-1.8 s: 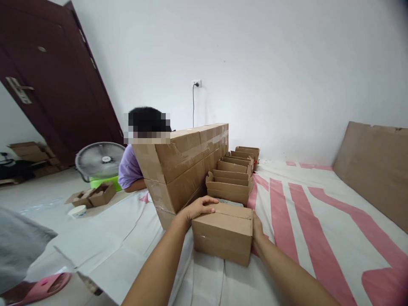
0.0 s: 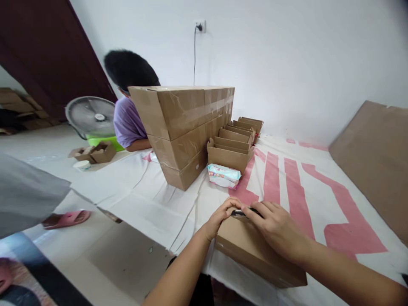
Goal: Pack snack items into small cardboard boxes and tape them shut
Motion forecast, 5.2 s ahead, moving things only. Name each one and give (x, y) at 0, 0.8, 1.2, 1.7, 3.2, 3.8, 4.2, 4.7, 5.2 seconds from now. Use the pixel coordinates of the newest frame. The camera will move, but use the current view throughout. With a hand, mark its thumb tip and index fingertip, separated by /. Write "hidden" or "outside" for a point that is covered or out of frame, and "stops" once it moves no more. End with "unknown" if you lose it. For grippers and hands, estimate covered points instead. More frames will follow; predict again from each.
small brown cardboard box: (258, 248) (260, 243) (262, 241) (260, 242) (265, 244) (272, 252) (270, 243) (277, 248) (271, 252)
green utility knife: (249, 213) (305, 245) (321, 274) hidden (371, 305) stops
left hand: (231, 211)/(240, 209) (231, 211)/(241, 209) (231, 213)/(240, 210) (232, 214)/(241, 210) (224, 215)/(229, 199) (231, 268)/(246, 271) (232, 242)/(236, 245) (229, 251)/(236, 252) (232, 274)/(237, 270)
right hand: (256, 217)/(244, 210) (328, 248)/(301, 239) (327, 276)/(308, 263) (280, 231)/(274, 229) (329, 300)/(320, 293) outside/(289, 283) (314, 293)/(313, 276) (314, 262)/(301, 248) (292, 263)/(274, 230)

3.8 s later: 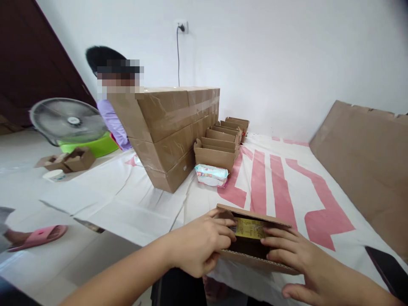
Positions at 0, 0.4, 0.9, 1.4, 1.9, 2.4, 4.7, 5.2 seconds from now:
small brown cardboard box: (254, 240) (252, 232) (258, 236) (253, 241) (253, 237) (239, 232) (230, 217) (187, 200)
yellow snack box: (250, 228) (250, 228) (250, 228) (252, 229) (251, 227) (257, 191) (251, 269) (184, 256)
left hand: (217, 259)/(230, 260) (217, 235)/(221, 238) (215, 244)/(221, 245) (218, 265)/(222, 261) (215, 252)/(218, 253) (214, 196)/(213, 179) (204, 240)/(208, 216) (173, 221)/(180, 210)
right hand: (284, 297)/(270, 266) (290, 271)/(289, 257) (289, 244)/(280, 234) (275, 249)/(259, 222) (272, 237)/(262, 224) (282, 187)/(269, 173) (258, 275)/(249, 246) (213, 260)/(214, 240)

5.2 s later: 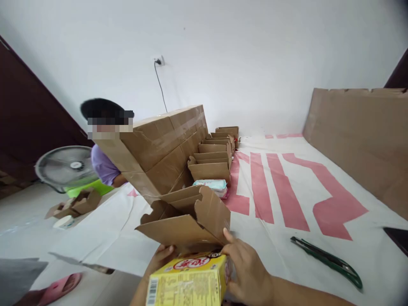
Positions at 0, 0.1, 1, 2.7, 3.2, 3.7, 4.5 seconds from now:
small brown cardboard box: (188, 221) (189, 220) (219, 207) (219, 209) (225, 203) (228, 206) (229, 203)
yellow snack box: (188, 282) (195, 264) (235, 235) hidden (237, 231) stops
left hand: (177, 246)/(183, 233) (181, 246)/(180, 247) (188, 239)/(176, 221) (185, 215)/(184, 203) (192, 214)/(193, 197) (194, 220)/(195, 205) (196, 206)/(198, 195)
right hand: (223, 279)/(220, 257) (224, 270)/(223, 248) (240, 244)/(241, 233) unknown

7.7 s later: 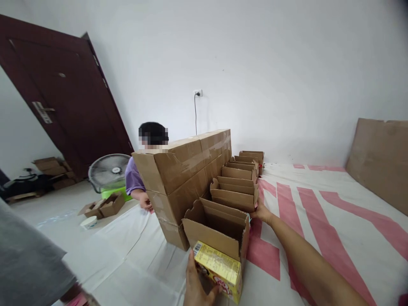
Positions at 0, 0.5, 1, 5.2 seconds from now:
small brown cardboard box: (217, 229) (217, 229) (224, 222) (218, 221)
yellow snack box: (217, 269) (221, 263) (225, 257) (217, 259)
small brown cardboard box: hidden (241, 194) (241, 191) (231, 188)
left hand: (212, 281)/(190, 252) (217, 273)/(196, 243) (221, 266)/(201, 241) (197, 255)/(197, 248)

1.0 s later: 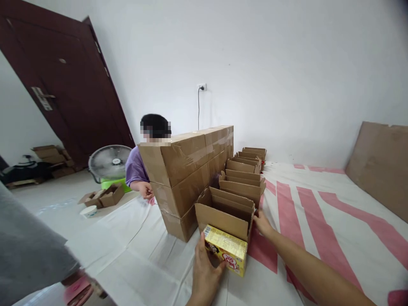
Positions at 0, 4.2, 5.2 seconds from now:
yellow snack box: (224, 249) (216, 251) (217, 250)
small brown cardboard box: (242, 187) (233, 183) (236, 179)
left hand: (220, 258)/(201, 233) (198, 246)/(197, 240) (198, 245)/(197, 239)
right hand: (250, 209)/(250, 208) (242, 202)/(248, 183) (249, 225)/(249, 204)

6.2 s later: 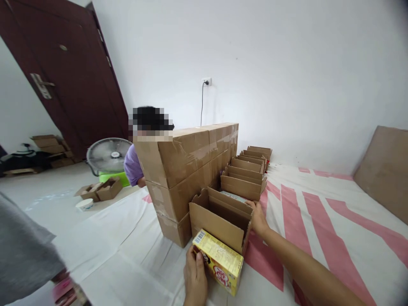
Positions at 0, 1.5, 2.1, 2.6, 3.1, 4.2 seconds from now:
small brown cardboard box: (220, 220) (235, 220) (232, 218) (230, 216) stops
yellow snack box: (217, 260) (218, 261) (219, 262) (219, 247) (218, 245) (219, 241)
left hand: (197, 252)/(198, 243) (198, 252)/(198, 244) (215, 263)/(193, 240) (215, 257)/(196, 238) (211, 255)/(195, 242) (220, 261)/(217, 255)
right hand: (247, 211)/(245, 202) (253, 238)/(267, 205) (248, 238)/(263, 205) (247, 240)/(263, 206) (245, 240)/(262, 206) (252, 241)/(260, 206)

